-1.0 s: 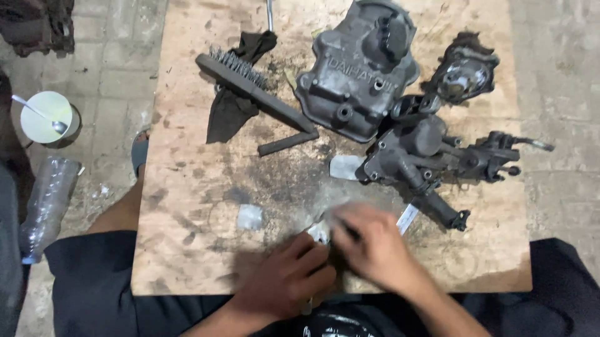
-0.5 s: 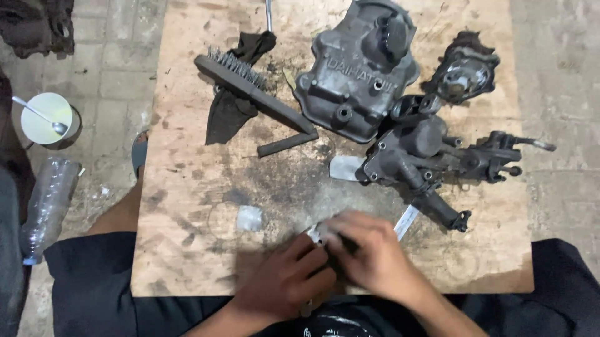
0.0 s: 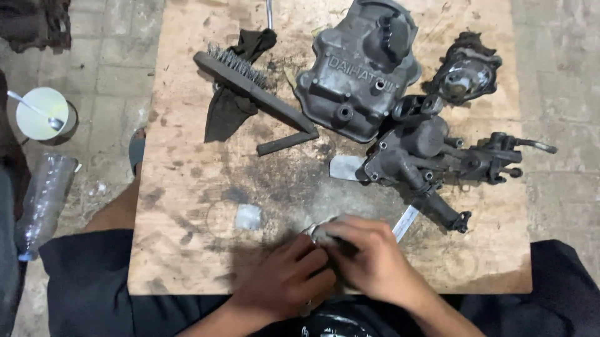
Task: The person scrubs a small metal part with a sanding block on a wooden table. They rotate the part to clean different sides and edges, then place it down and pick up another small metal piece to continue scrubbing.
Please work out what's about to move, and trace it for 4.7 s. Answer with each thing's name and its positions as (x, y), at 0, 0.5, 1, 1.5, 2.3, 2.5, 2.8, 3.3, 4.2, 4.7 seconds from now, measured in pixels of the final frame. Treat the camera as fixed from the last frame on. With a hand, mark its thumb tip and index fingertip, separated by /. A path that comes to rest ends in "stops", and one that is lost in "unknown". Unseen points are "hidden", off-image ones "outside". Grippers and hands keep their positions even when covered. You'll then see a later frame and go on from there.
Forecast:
small dark sanding block: (323, 234) (321, 233) (325, 229) (328, 228) (331, 210) (331, 215) (338, 208) (336, 220) (336, 224) (334, 228)
right hand: (329, 249)/(316, 234) (329, 248)/(317, 232) (329, 244)/(316, 227) (333, 241)/(318, 225) (338, 218)/(332, 205) (340, 228)/(328, 216) (351, 218)/(351, 218) (339, 230)/(335, 215) (334, 238)/(327, 228) (333, 241)/(325, 233)

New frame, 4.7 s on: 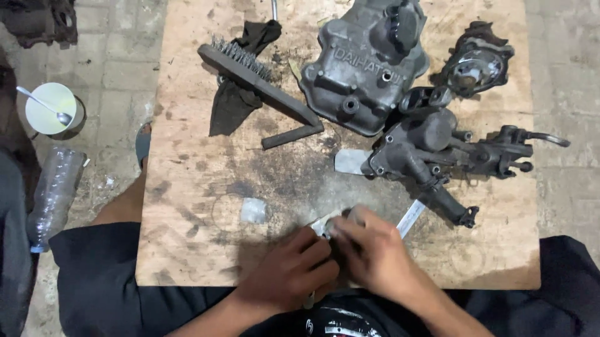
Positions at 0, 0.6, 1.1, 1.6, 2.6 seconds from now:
small dark sanding block: (338, 223) (347, 212) (348, 220) (349, 220) (343, 225)
left hand: (334, 279)/(332, 270) (334, 278)/(332, 271) (336, 277)/(332, 269) (335, 268)/(330, 260) (328, 265)/(320, 263)
right hand: (337, 237)/(330, 228) (347, 221)/(344, 212) (348, 224)/(345, 225) (345, 225)/(344, 228) (334, 232)/(335, 233)

